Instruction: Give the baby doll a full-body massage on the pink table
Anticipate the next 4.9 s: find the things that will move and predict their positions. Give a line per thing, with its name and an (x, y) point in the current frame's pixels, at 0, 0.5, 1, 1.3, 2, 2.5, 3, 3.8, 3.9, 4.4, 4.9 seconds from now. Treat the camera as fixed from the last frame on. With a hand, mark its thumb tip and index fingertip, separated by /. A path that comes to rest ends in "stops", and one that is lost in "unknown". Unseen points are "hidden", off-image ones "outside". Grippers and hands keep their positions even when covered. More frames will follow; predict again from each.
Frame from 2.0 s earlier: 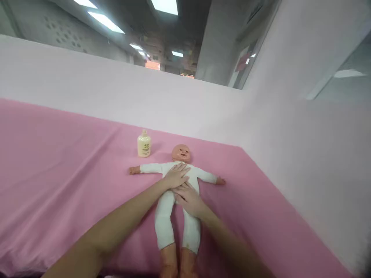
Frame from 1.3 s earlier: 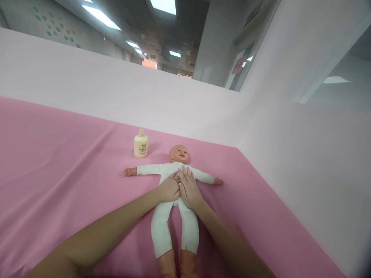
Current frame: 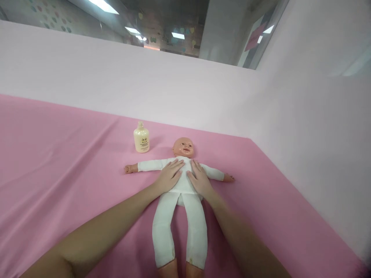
left hand: (181, 170)/(185, 163) (171, 165)/(170, 158) (164, 162)/(164, 160) (181, 173)/(185, 164) (188, 184)/(194, 188) (180, 169)/(185, 163) (177, 166)/(182, 160) (181, 182)/(194, 177) (187, 191)/(199, 191) (203, 252)/(213, 247) (203, 213)/(206, 215)
right hand: (188, 170)/(190, 159) (197, 167)/(198, 162) (204, 167)/(204, 165) (197, 166)/(194, 157) (188, 168)/(184, 160) (177, 181)/(182, 166) (144, 257)/(139, 235) (196, 166)/(193, 159) (198, 166)/(196, 160) (201, 167)/(199, 162) (201, 167)/(200, 163)

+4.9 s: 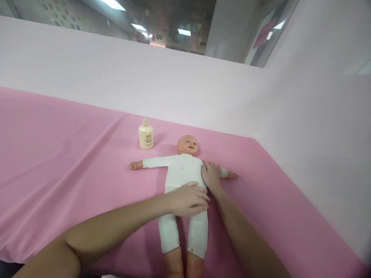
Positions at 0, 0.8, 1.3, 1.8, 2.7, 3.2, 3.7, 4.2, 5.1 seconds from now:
left hand: (206, 208)/(208, 210) (171, 159)/(171, 156) (149, 152)/(148, 153) (136, 146)/(137, 145) (174, 158)/(175, 148) (178, 161)/(180, 153) unknown
right hand: (204, 165)/(203, 161) (213, 165)/(210, 166) (218, 165)/(222, 161) (224, 162)/(239, 163) (200, 165)/(200, 154) (200, 166)/(200, 154) (228, 161)/(234, 160) (221, 159)/(232, 157) (200, 167)/(197, 156)

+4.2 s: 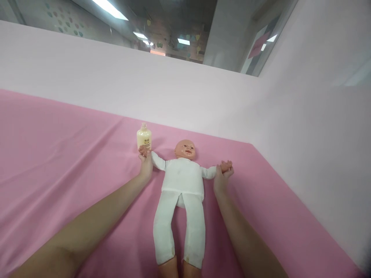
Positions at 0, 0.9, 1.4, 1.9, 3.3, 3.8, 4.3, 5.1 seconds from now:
left hand: (149, 151)/(146, 151) (174, 167)/(178, 159) (153, 151)/(148, 146) (152, 151)/(146, 144) (160, 154)/(156, 144) (152, 150)/(148, 144) (170, 161)/(171, 151) (169, 160)/(169, 150)
right hand: (218, 165)/(229, 162) (197, 172)/(195, 160) (219, 166)/(228, 160) (217, 165)/(228, 159) (209, 166)/(218, 154) (218, 165)/(225, 158) (201, 168)/(206, 156) (201, 168)/(206, 157)

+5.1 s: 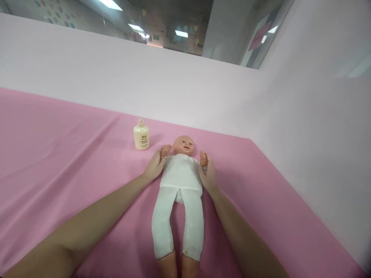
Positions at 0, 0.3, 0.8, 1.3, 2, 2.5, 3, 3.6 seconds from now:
left hand: (167, 156)/(167, 145) (157, 149)/(154, 142) (145, 147)/(147, 147) (156, 149)/(152, 140) (171, 164)/(176, 156) (155, 149)/(152, 145) (145, 148)/(144, 146) (172, 160)/(172, 152)
right hand: (200, 164)/(204, 152) (210, 160)/(219, 152) (219, 162)/(226, 158) (209, 162)/(220, 152) (199, 172)/(191, 158) (213, 161)/(222, 154) (220, 163)/(226, 159) (200, 166)/(201, 154)

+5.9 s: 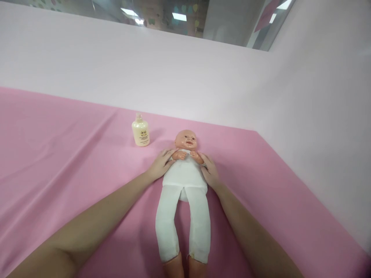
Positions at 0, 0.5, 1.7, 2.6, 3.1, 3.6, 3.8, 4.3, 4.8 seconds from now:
left hand: (175, 159)/(177, 149) (173, 157)/(175, 147) (160, 146)/(151, 135) (172, 157)/(173, 145) (150, 146)/(148, 142) (151, 145)/(148, 140) (154, 144)/(151, 136) (174, 157)/(178, 148) (170, 153)/(170, 143)
right hand: (202, 165)/(198, 151) (202, 163)/(202, 150) (216, 156)/(226, 148) (203, 164)/(203, 150) (221, 159)/(228, 153) (223, 157)/(228, 151) (220, 156)/(227, 146) (202, 162)/(198, 151) (205, 160)/(209, 147)

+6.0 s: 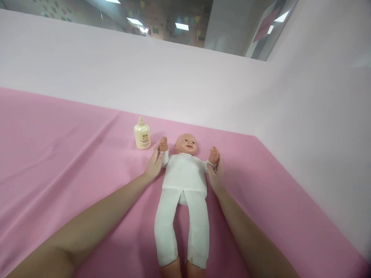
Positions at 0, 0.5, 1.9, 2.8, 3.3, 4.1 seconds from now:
left hand: (163, 151)/(163, 142) (175, 161)/(178, 152) (163, 152)/(165, 146) (172, 159)/(174, 150) (148, 147)/(151, 146) (173, 160)/(173, 151)
right hand: (208, 162)/(216, 149) (202, 171)/(197, 155) (211, 163)/(218, 150) (204, 166)/(206, 152) (222, 164)/(228, 155) (205, 165)/(208, 151)

